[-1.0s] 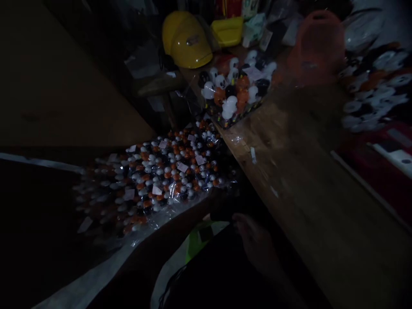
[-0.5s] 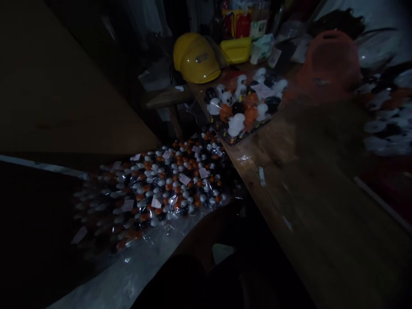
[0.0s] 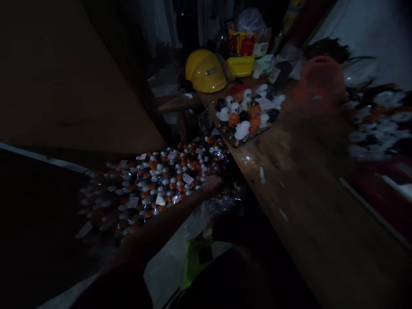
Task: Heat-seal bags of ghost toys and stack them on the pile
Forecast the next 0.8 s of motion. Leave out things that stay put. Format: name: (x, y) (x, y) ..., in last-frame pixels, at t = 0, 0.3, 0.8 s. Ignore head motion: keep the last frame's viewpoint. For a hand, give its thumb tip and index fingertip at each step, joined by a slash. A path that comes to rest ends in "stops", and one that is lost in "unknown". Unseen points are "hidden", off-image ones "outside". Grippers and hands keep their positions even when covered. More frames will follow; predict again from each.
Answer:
clear bag of ghost toys: (222, 185) (227, 197) (217, 240)
left hand: (228, 180)/(224, 180) (227, 175)/(226, 179) (199, 197)/(201, 198)
right hand: (233, 259)/(234, 245) (243, 242)/(257, 221) (265, 269)/(257, 273)

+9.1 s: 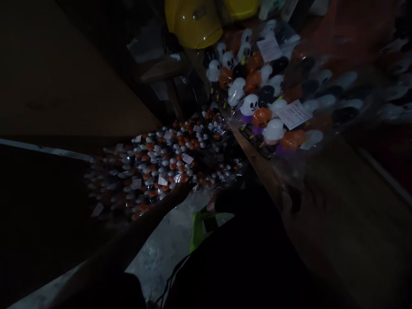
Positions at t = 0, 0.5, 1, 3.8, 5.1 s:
clear bag of ghost toys: hidden hidden (194, 206) outside (403, 281)
right hand: (284, 193)/(301, 179) (283, 191)/(299, 179) (273, 233)/(288, 206) outside outside

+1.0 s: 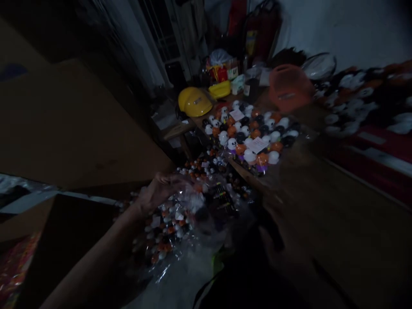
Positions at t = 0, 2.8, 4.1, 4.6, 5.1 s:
clear bag of ghost toys: (206, 208) outside (399, 263) (384, 242) (381, 236)
left hand: (188, 186)/(191, 187) (392, 176)/(365, 189) (376, 167)/(349, 171) (386, 163)/(364, 165) (373, 158)/(357, 163)
right hand: (263, 224)/(264, 200) outside outside outside outside

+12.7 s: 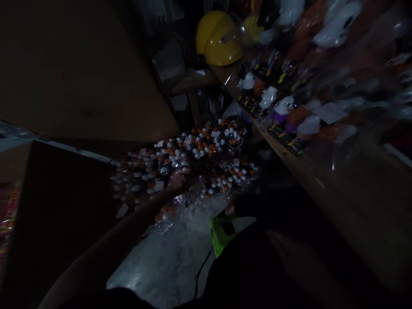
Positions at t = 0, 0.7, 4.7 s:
clear bag of ghost toys: hidden (307, 203) outside
right hand: (269, 240)/(267, 232) (389, 224)/(367, 219) outside

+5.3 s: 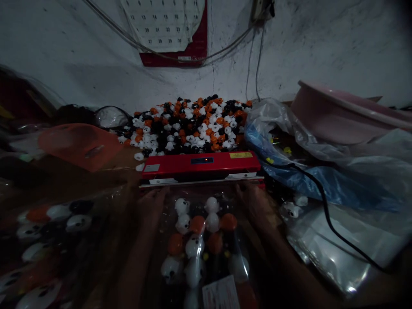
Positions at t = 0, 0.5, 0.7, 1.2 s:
clear bag of ghost toys: (201, 249) (204, 242) (206, 245) (211, 243)
left hand: (169, 187)/(167, 193) (166, 185)/(167, 190) (161, 188)/(165, 191) (157, 199)/(160, 198)
right hand: (237, 184)/(236, 189) (238, 182)/(240, 187) (238, 183)/(240, 186) (196, 171)/(206, 176)

